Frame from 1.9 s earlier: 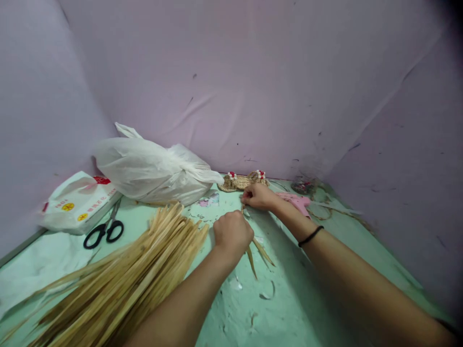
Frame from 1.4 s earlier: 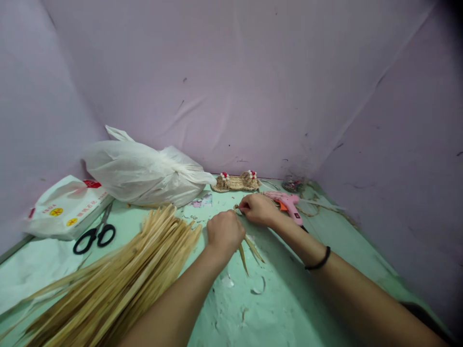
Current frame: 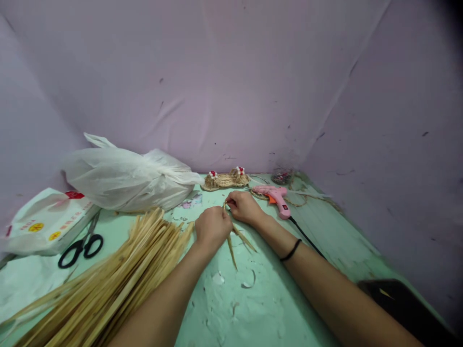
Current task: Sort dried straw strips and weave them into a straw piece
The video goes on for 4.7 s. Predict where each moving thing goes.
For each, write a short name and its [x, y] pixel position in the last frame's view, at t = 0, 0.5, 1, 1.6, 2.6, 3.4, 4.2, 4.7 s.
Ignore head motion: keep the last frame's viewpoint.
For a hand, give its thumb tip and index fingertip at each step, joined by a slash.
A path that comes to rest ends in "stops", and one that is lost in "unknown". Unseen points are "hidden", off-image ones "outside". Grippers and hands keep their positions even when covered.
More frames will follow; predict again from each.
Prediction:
left hand: [223, 214]/[224, 219] [221, 214]/[221, 219] [223, 215]/[220, 219] [222, 218]/[220, 220] [226, 221]/[221, 219] [227, 219]/[219, 217] [224, 226]/[224, 223] [224, 215]/[228, 217]
right hand: [231, 205]/[225, 204] [231, 204]/[224, 201] [236, 200]/[232, 198] [228, 217]/[225, 217] [233, 223]/[233, 226] [233, 213]/[230, 216] [229, 220]/[228, 221] [229, 216]/[231, 219]

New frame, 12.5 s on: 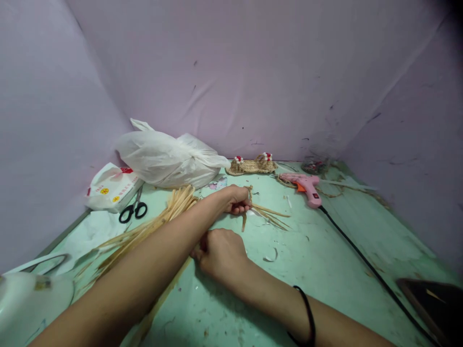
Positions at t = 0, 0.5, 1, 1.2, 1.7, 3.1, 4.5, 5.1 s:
long dried straw strip: [172, 284] [207, 291] [314, 242] [361, 224] [340, 224] [326, 221] [234, 251] [234, 254]
right hand: [196, 251]/[205, 254] [223, 246]/[222, 246] [269, 219]/[261, 219] [277, 197]/[275, 200] [269, 206]/[260, 206] [259, 205]/[259, 209] [255, 208]/[253, 207] [252, 207]/[251, 207]

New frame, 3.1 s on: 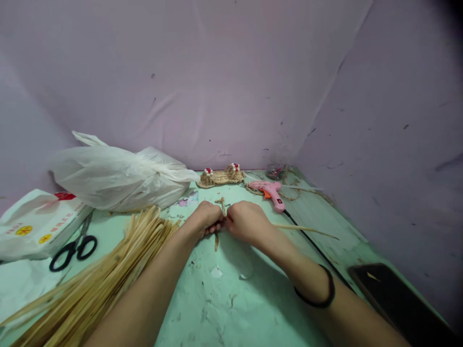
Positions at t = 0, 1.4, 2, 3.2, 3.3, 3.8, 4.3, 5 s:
long dried straw strip: [289, 227] [208, 278] [208, 282] [202, 285] [201, 285] [196, 288] [196, 287] [199, 283]
left hand: [224, 222]/[222, 225] [221, 222]/[218, 223] [223, 223]/[215, 225] [220, 221]/[223, 224] [218, 222]/[222, 225] [217, 222]/[217, 224] stops
right hand: [231, 219]/[231, 223] [227, 223]/[224, 223] [224, 223]/[223, 223] [224, 221]/[222, 219] [224, 221]/[220, 220] [223, 220]/[223, 225] [218, 229]/[216, 231] [227, 203]/[226, 202]

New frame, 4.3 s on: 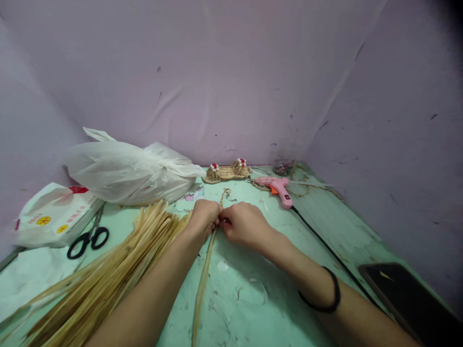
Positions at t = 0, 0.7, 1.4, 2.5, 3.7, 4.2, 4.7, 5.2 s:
braided straw piece: [221, 206] [223, 207] [225, 208] [225, 207] [227, 206] [224, 205] [227, 200] [227, 198]
long dried straw strip: [203, 278] [206, 274] [207, 268] [191, 271] [199, 254] [189, 266] stops
left hand: [222, 214]/[221, 212] [222, 214]/[222, 215] [222, 209]/[220, 209] [221, 209]/[222, 211] [221, 209]/[222, 211] [225, 206]/[222, 208] stops
right hand: [224, 223]/[223, 225] [233, 198]/[232, 197] [236, 208]/[232, 211] [224, 196]/[219, 196] [227, 192]/[234, 199] [229, 185]/[237, 194] [225, 206]/[224, 212] [222, 204]/[222, 207]

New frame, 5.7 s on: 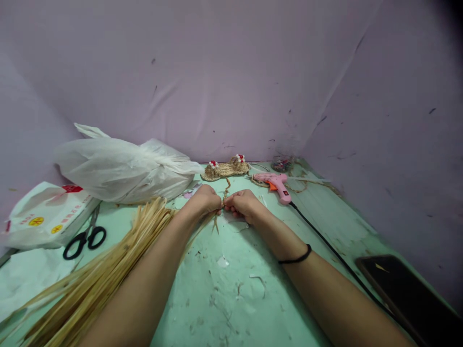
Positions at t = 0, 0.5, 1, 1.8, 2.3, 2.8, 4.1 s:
long dried straw strip: [190, 242] [214, 265] [260, 266] [266, 248] [267, 250] [269, 260] [255, 256]
left hand: [219, 209]/[221, 210] [226, 210]/[221, 211] [219, 200]/[222, 200] [226, 205]/[227, 209] [227, 206]/[227, 211] unknown
right hand: [225, 205]/[225, 204] [227, 206]/[225, 204] [227, 205]/[224, 202] [229, 209]/[228, 208] [233, 209]/[234, 211] [225, 212]/[225, 213] [229, 207]/[231, 210]

